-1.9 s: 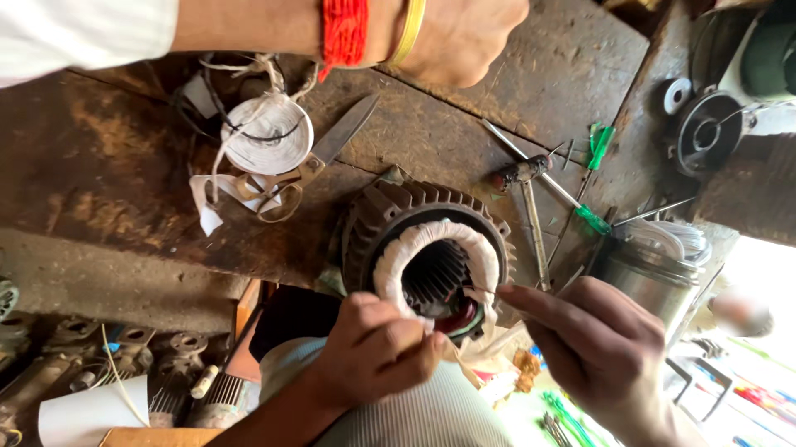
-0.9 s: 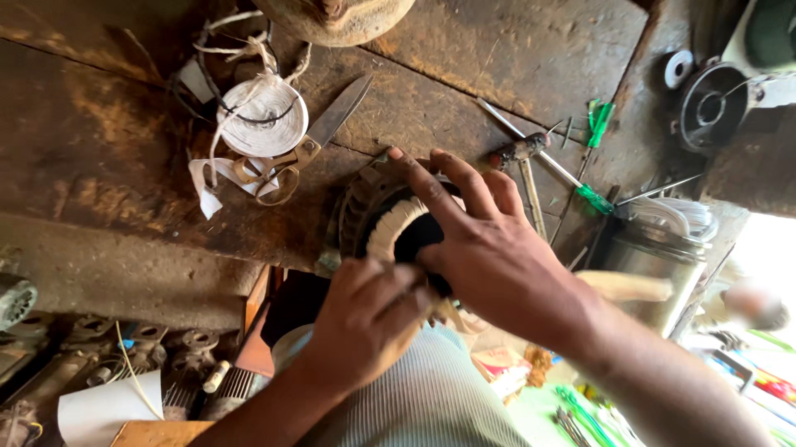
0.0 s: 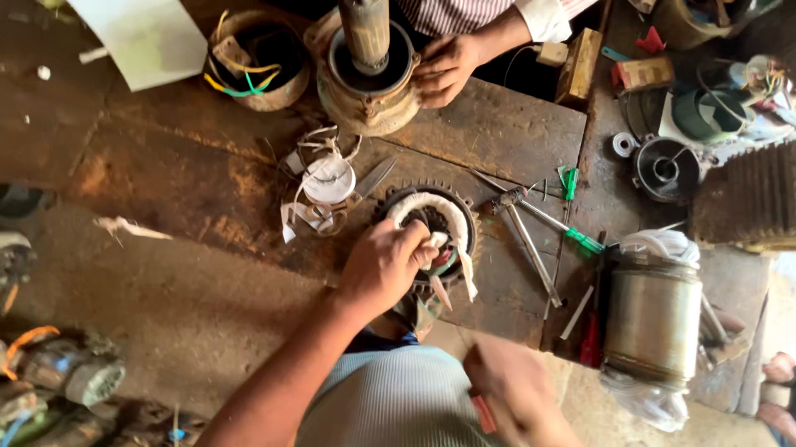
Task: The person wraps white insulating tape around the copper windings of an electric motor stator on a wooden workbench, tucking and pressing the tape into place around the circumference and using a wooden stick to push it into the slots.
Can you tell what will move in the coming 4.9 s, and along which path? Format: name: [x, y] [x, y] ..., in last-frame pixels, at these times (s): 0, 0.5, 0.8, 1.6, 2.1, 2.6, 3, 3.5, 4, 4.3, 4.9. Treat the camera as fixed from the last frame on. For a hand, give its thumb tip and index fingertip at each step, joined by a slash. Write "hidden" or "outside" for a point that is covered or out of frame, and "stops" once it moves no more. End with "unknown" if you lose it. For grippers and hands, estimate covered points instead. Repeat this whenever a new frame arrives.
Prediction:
small hammer with reddish head: [516, 223] [516, 223] [516, 223] [516, 223] [515, 212] [499, 363] [508, 281] [556, 183] [460, 253] [463, 246] [532, 206]
strip of white insulating tape: [440, 288] [424, 328] [414, 311] [422, 314] [425, 291] [424, 289] [418, 292] [420, 301] [424, 302] [421, 299] [416, 282]
thin wire needle with red loop: [483, 412] hidden hidden [417, 426] hidden hidden hidden hidden hidden hidden hidden
left hand: [437, 247]/[421, 241] [423, 253]/[411, 226] [422, 280]/[414, 268] [413, 306]/[416, 321] [379, 279]/[404, 319] [382, 267]/[403, 292] [387, 274]/[393, 316] [392, 287]/[394, 308] [392, 291]/[400, 312] [389, 287]/[393, 315] [379, 264]/[370, 235]
right hand: [448, 388]/[455, 373] [423, 380]/[418, 401] [424, 397]/[425, 385] [397, 431]/[406, 395] [510, 231]/[521, 207] [514, 344]/[504, 316] [526, 301]/[517, 291] [517, 243]/[528, 242] [461, 255]/[443, 230] [474, 256]/[447, 225] [533, 238]/[536, 204]

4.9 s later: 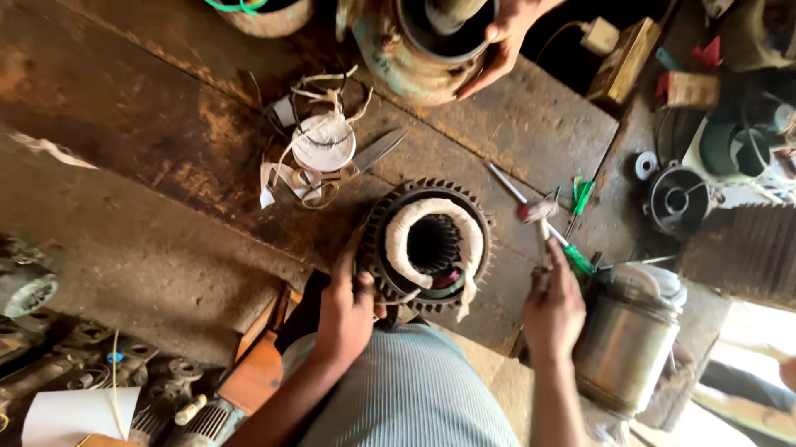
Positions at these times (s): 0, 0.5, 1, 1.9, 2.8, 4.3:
electric motor stator: [429, 246] [427, 229] [421, 230] [417, 236] stops
small hammer with reddish head: [542, 226] [524, 249] [519, 262] stops
strip of white insulating tape: [405, 298] [387, 270] [374, 276] [330, 329] [306, 346] [332, 411]
thin wire needle with red loop: hidden hidden hidden [208, 395] [292, 405] hidden
left hand: [367, 270]/[362, 233] [372, 225]/[379, 187] [362, 232]/[369, 198] [270, 352]/[292, 332] [240, 379]/[253, 374] outside
right hand: [540, 269]/[555, 236] [528, 270]/[543, 244] [428, 284]/[422, 273] [317, 351]/[320, 320] [302, 424]/[304, 402] outside

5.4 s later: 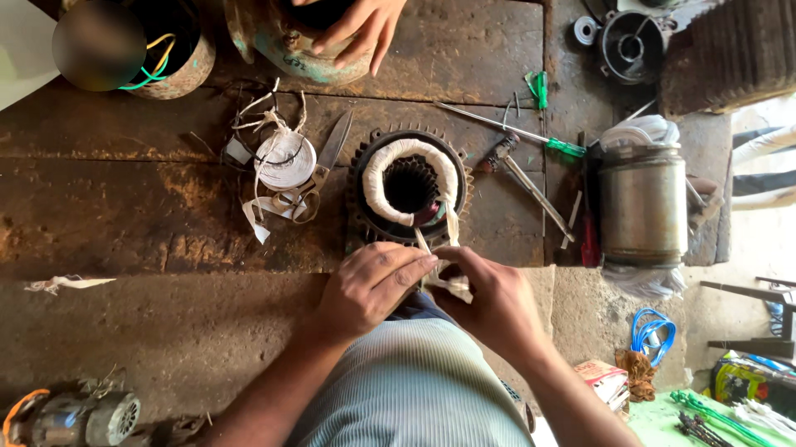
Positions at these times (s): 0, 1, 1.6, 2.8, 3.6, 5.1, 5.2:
strip of white insulating tape: [425, 248] [437, 224] [473, 205] [492, 191] [445, 191] [431, 204] [433, 206]
thin wire needle with red loop: hidden hidden [518, 219] hidden [491, 143] hidden hidden
left hand: [418, 276]/[431, 255] [417, 228]/[414, 214] [425, 203]/[422, 209] [431, 199]/[424, 192] [425, 194]/[418, 201] [426, 207]/[416, 206] [426, 212]/[416, 208]
right hand: [435, 296]/[442, 254] [455, 221]/[448, 204] [522, 209]/[514, 182] [533, 187]/[532, 152] [474, 175]/[444, 152] [432, 182]/[410, 176] [429, 183]/[408, 176]

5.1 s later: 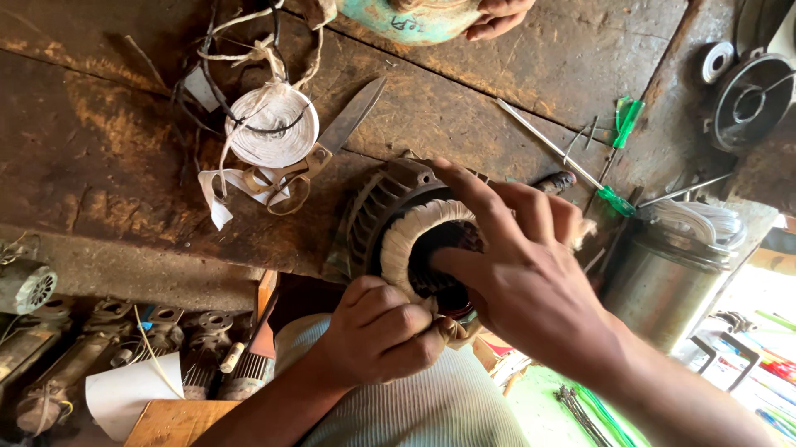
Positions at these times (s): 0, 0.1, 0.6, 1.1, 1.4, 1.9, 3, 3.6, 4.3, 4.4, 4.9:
electric motor stator: [420, 242] [419, 245] [419, 241] [422, 238] [437, 243] [434, 245] [430, 261] [432, 259] [431, 266] [432, 262] [432, 271]
strip of white insulating tape: [454, 333] [456, 337] [471, 327] [469, 326] [474, 311] [507, 307] [466, 316] [469, 302] [456, 402] [464, 415] [445, 417]
left hand: [445, 327]/[435, 336] [442, 331]/[434, 338] [445, 327]/[440, 324] [440, 319]/[444, 308] [453, 318]/[443, 316] [469, 334]/[440, 319] [460, 345]/[431, 332] [458, 346]/[441, 324] [457, 355]/[436, 341] [457, 354]/[433, 335] [469, 379]/[440, 359]
right hand: [464, 293]/[438, 274] [460, 294]/[435, 273] [452, 274]/[454, 264] [473, 295]/[450, 270] [454, 340]/[473, 338] [449, 332]/[469, 328] outside [466, 434]/[479, 415] [464, 434]/[472, 415] outside/[456, 440] outside

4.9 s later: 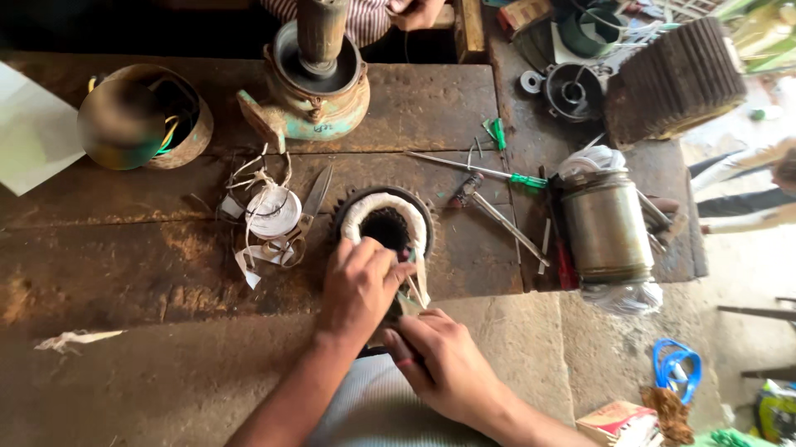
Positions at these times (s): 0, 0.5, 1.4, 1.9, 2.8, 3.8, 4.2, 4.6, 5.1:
electric motor stator: [383, 233] [381, 222] [381, 222] [381, 222] [381, 222] [381, 218] [384, 215] [399, 233] [388, 235]
small hammer with reddish head: [485, 206] [485, 206] [517, 247] [457, 174] [414, 223] [470, 182] [467, 199] stops
strip of white insulating tape: [408, 298] [424, 280] [400, 270] [399, 277] [405, 292] [387, 269] [382, 263] [374, 273] [411, 307]
thin wire needle with red loop: [473, 359] [473, 363] hidden hidden [337, 319] hidden hidden hidden hidden
left hand: [415, 268]/[393, 266] [396, 276]/[411, 293] [355, 267]/[384, 282] [366, 269]/[387, 277] [378, 289]/[387, 301] [352, 265]/[329, 251] [349, 251]/[330, 232] [349, 255]/[339, 215] [386, 335]/[397, 316]
right hand: [398, 341]/[414, 349] [476, 385]/[462, 351] [491, 246]/[462, 219] [503, 197]/[473, 192] [442, 239]/[411, 218] [492, 215]/[481, 190] [419, 163]/[397, 150] [441, 213]/[435, 182] [430, 286]/[408, 294]

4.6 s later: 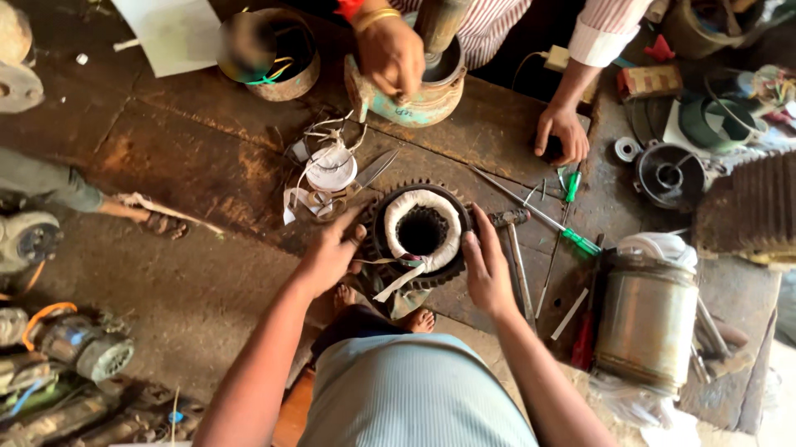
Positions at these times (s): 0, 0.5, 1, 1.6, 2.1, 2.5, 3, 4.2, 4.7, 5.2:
strip of white insulating tape: [379, 261] [393, 302] [353, 300] [365, 310] [367, 310] [373, 301] [381, 305] [406, 259] [437, 286] [456, 289]
left hand: [364, 233]/[372, 195] [357, 315]/[376, 303] [349, 299]/[355, 284] [365, 296]/[372, 274] [363, 279]/[377, 274] [367, 289]/[370, 274] [374, 288]/[374, 271] [385, 253]/[390, 240] [394, 250]/[396, 244] [392, 262]/[403, 253]
right hand: [465, 231]/[473, 202] [421, 292]/[397, 290] [334, 342]/[344, 337] [377, 308]/[382, 288] [379, 307]/[385, 289] [385, 305]/[389, 281] [374, 307]/[387, 298] [416, 274]/[414, 256] [492, 326]/[493, 307] [562, 346]/[570, 318]

